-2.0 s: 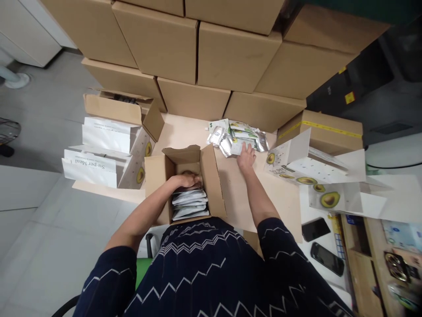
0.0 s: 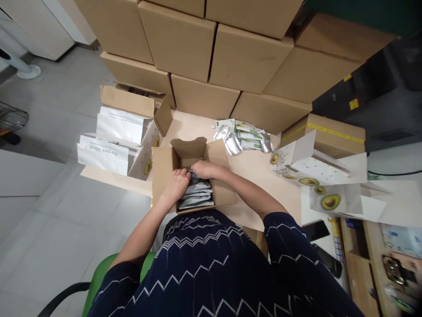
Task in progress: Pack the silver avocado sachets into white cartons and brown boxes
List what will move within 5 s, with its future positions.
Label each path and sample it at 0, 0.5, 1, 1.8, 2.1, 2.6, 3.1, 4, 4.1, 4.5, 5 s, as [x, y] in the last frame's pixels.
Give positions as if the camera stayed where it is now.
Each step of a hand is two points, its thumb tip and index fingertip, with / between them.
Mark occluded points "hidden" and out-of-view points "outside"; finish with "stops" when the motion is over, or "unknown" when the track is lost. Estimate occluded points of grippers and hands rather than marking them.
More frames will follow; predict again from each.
flat silver avocado sachet: [249, 144] [249, 144] [246, 138] [235, 128] [188, 167] [195, 169] [198, 166] stops
flat silver avocado sachet: hidden hidden hidden [237, 154] [237, 154] [237, 154] [237, 154] [247, 149] [248, 149] [252, 149] [198, 149]
left hand: [187, 177]/[189, 176] [189, 176]/[192, 175] [189, 177]/[194, 175] [193, 178]/[197, 174] [191, 178]/[193, 177] [188, 176]/[191, 172] stops
right hand: [195, 172]/[196, 175] [235, 131]/[236, 127] [247, 134]/[245, 132] [258, 130]/[248, 126] [195, 164]/[193, 167] [193, 167]/[193, 168] [204, 141]/[200, 144] [240, 157]/[242, 149] unknown

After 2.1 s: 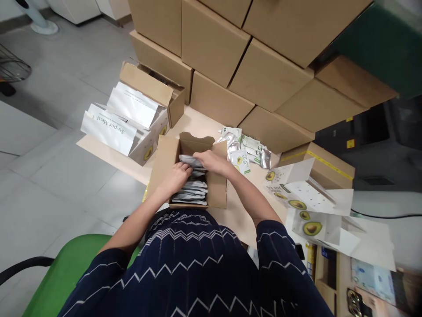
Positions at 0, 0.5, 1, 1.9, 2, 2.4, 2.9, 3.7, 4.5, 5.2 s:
flat silver avocado sachet: [240, 160] [240, 160] [240, 160] [248, 160] [249, 160] [254, 161] [208, 146] [194, 159] [197, 162] [200, 160]
left hand: [190, 174]/[191, 173] [188, 171]/[191, 169] [186, 170]/[191, 167] [186, 170]/[191, 168] [186, 170]/[191, 168] [186, 170]/[192, 167] [188, 170]/[193, 167] [189, 169]/[192, 166] [189, 171]/[194, 159] [189, 170]/[193, 160]
right hand: [199, 161]/[195, 163] [194, 164]/[193, 165] [213, 141]/[208, 143] [240, 166]/[243, 159] unknown

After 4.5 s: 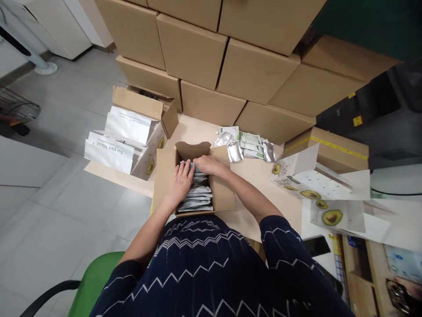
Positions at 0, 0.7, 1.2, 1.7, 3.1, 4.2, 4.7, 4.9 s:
silver spouted pouch: [235, 152] [232, 151] [233, 170] hidden [198, 164] [198, 156] stops
right hand: [197, 165]/[195, 166] [235, 145]/[238, 144] [228, 177]/[237, 169] unknown

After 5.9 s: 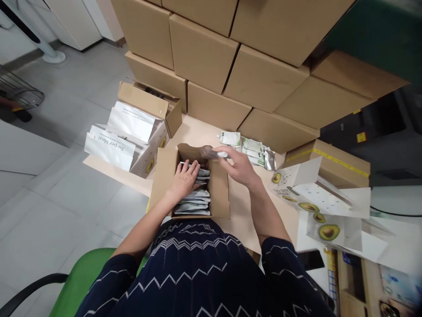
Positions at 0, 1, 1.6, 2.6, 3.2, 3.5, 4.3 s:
brown cardboard box with yellow tape: [193, 182] [193, 182] [193, 182] [216, 168] [204, 181] [202, 180] [204, 188]
silver spouted pouch: [212, 154] [195, 162] [199, 161] hidden hidden hidden hidden
left hand: [198, 183]/[199, 164] [197, 184]/[200, 167] [164, 206]/[143, 190] [185, 164]/[185, 174] [169, 172]/[169, 165] [182, 182]/[182, 174] [169, 200]/[181, 181]
right hand: [220, 158]/[213, 151] [197, 162]/[195, 161] [208, 152]/[207, 148] [250, 155]/[249, 159] [236, 180]/[231, 175] [227, 179]/[230, 167] [233, 189]/[229, 172]

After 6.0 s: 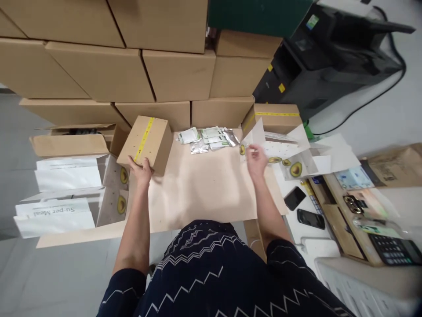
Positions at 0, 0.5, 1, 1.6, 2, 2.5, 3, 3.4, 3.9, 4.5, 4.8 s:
white avocado carton: [272, 148] [248, 154] [199, 168] [202, 172] [205, 170] [205, 179] [204, 179] [201, 189] stops
silver spouted pouch: hidden hidden hidden hidden hidden hidden hidden [233, 140] [228, 137] [221, 143] hidden
right hand: [247, 149]/[247, 146] [238, 165]/[234, 165] [210, 203]/[202, 199] [231, 204]/[214, 194] [233, 203]/[216, 196] [204, 173]/[199, 155] [204, 160]/[202, 156] [201, 167]/[201, 164] [220, 139]/[221, 134] [219, 147]/[216, 141] unknown

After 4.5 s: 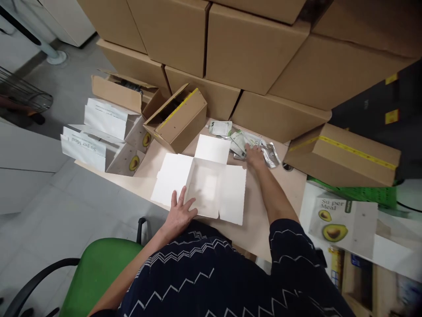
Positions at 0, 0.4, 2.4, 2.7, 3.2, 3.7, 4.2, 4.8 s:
silver spouted pouch: [253, 151] hidden [204, 208] [203, 210] [202, 210] [198, 210] [202, 211] [204, 210]
silver spouted pouch: hidden hidden hidden [259, 163] [204, 191] [202, 203] [203, 205] [205, 205]
left hand: [193, 212]/[194, 214] [195, 211]/[195, 212] [199, 214]/[202, 204] [199, 214]/[202, 204] [199, 215]/[201, 206] [198, 213]/[198, 202] [198, 213]/[202, 198] [198, 213]/[202, 201]

